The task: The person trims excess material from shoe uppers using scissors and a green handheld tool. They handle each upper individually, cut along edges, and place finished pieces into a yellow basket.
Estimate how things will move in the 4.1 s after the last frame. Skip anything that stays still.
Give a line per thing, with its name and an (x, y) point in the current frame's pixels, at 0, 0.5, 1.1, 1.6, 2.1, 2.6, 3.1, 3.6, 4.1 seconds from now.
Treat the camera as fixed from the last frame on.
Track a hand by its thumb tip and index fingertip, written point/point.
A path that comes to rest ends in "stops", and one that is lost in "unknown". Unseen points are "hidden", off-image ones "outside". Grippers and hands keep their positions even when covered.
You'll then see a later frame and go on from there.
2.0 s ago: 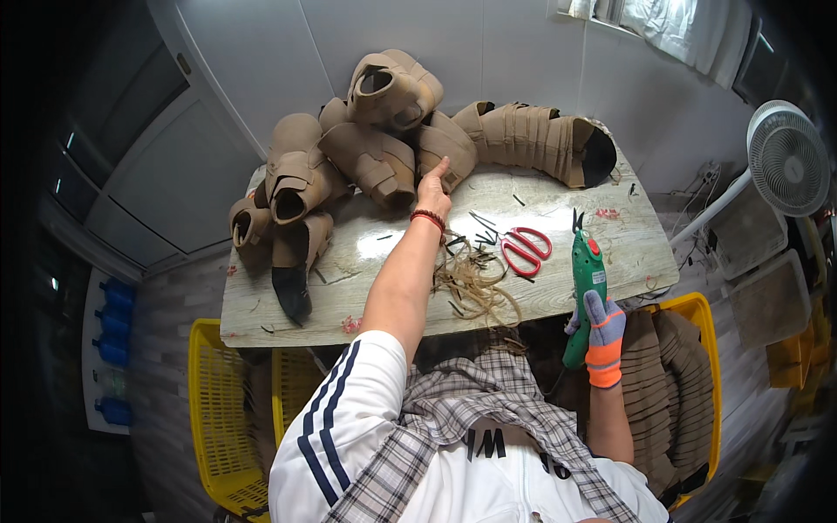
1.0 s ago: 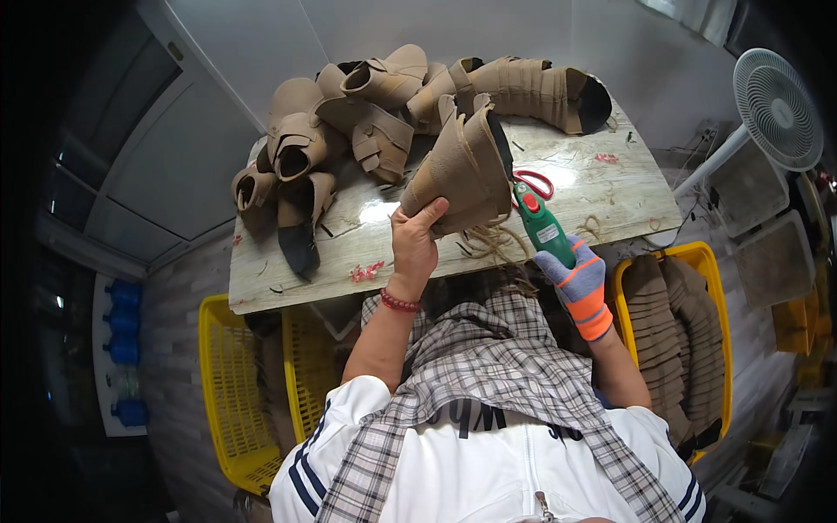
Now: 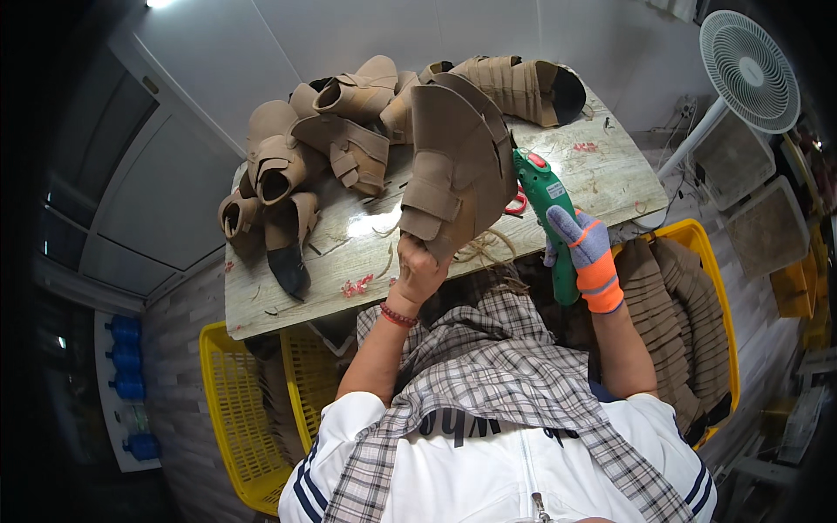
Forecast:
green electric scissors: (549, 207) (568, 210) (544, 236) (532, 239) (511, 228) (496, 200) (529, 193) (492, 212) (502, 198)
tan shoe upper: (458, 163) (412, 179) (402, 197) (412, 198) (393, 186) (377, 168) (281, 40) (368, 83) (368, 83)
tan shoe upper: (399, 115) (399, 115) (399, 115) (399, 115) (399, 115) (399, 115) (399, 115) (386, 171) (402, 151)
left hand: (458, 244)/(451, 224) (354, 182)/(373, 167) (334, 191)/(352, 179) (351, 186)/(369, 177) (342, 200)/(353, 173) (372, 223)/(368, 199) (306, 77)/(304, 75) (373, 184)/(373, 163) (426, 211)/(419, 206)
right hand: (553, 210)/(549, 225) (561, 225)/(572, 220) (542, 262)/(565, 232) (534, 268)/(552, 229) (507, 263)/(521, 229) (495, 229)/(496, 214) (526, 221)/(529, 212) (488, 243)/(504, 223) (499, 220)/(504, 219)

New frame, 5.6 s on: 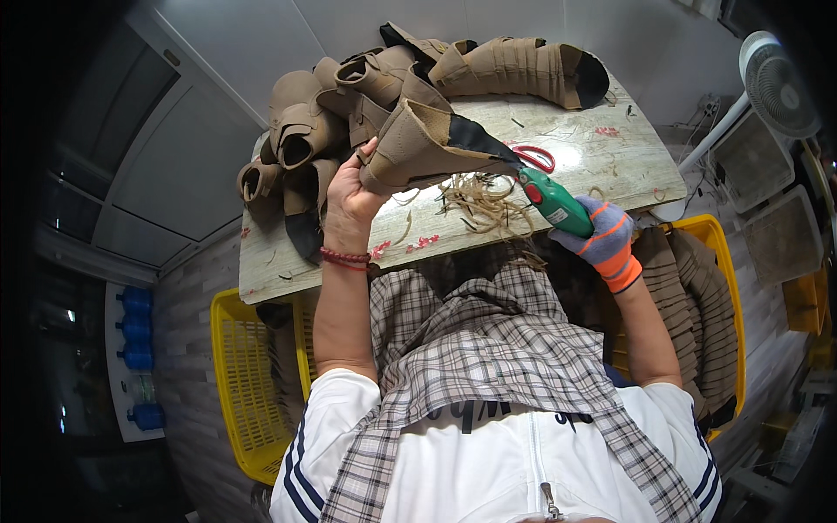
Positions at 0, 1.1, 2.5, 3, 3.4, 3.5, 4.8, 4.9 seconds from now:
green electric scissors: (556, 205) (521, 204) (598, 194) (576, 183) (550, 189) (553, 190) (602, 185) (602, 179)
tan shoe upper: (429, 148) (414, 121) (395, 66) stops
tan shoe upper: (451, 73) (451, 73) (470, 67) (482, 86) (479, 107) (482, 114) (506, 113) (499, 121)
left hand: (367, 141)/(389, 129) (360, 142)/(374, 118) (454, 69)/(452, 74) (477, 113)/(474, 100) (458, 138)/(453, 118) (469, 143)/(466, 125) (476, 159)/(485, 141) (466, 143)/(478, 124)
right hand: (554, 233)/(575, 202) (516, 241)/(528, 203) (591, 212)/(590, 210) (567, 204)/(574, 201) (543, 220)/(559, 205) (545, 220)/(558, 207) (606, 195)/(601, 211) (602, 194)/(599, 207)

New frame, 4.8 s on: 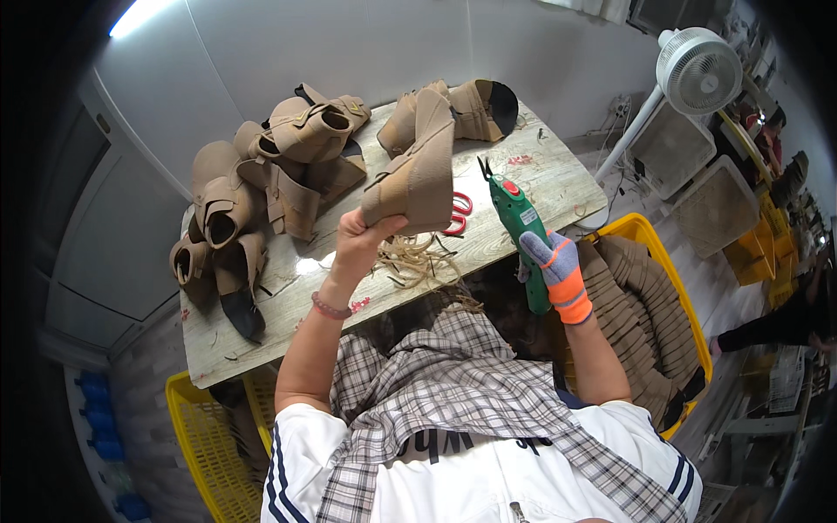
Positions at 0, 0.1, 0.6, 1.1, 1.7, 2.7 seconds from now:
green electric scissors: (521, 222) (520, 216) (515, 251) (503, 253) (486, 243) (531, 224)
tan shoe upper: (417, 173) (412, 182) (392, 202) (399, 205) (389, 187) (261, 99)
left hand: (395, 220)/(401, 201) (382, 207)/(392, 185) (329, 195)/(335, 191) (344, 192)/(349, 188) (344, 182)/(362, 165) (364, 111)/(363, 107)
right hand: (526, 232)/(524, 246) (522, 231)/(522, 243) (512, 275)/(530, 249) (503, 280)/(524, 248) (484, 272)/(500, 243) (527, 245)/(527, 242)

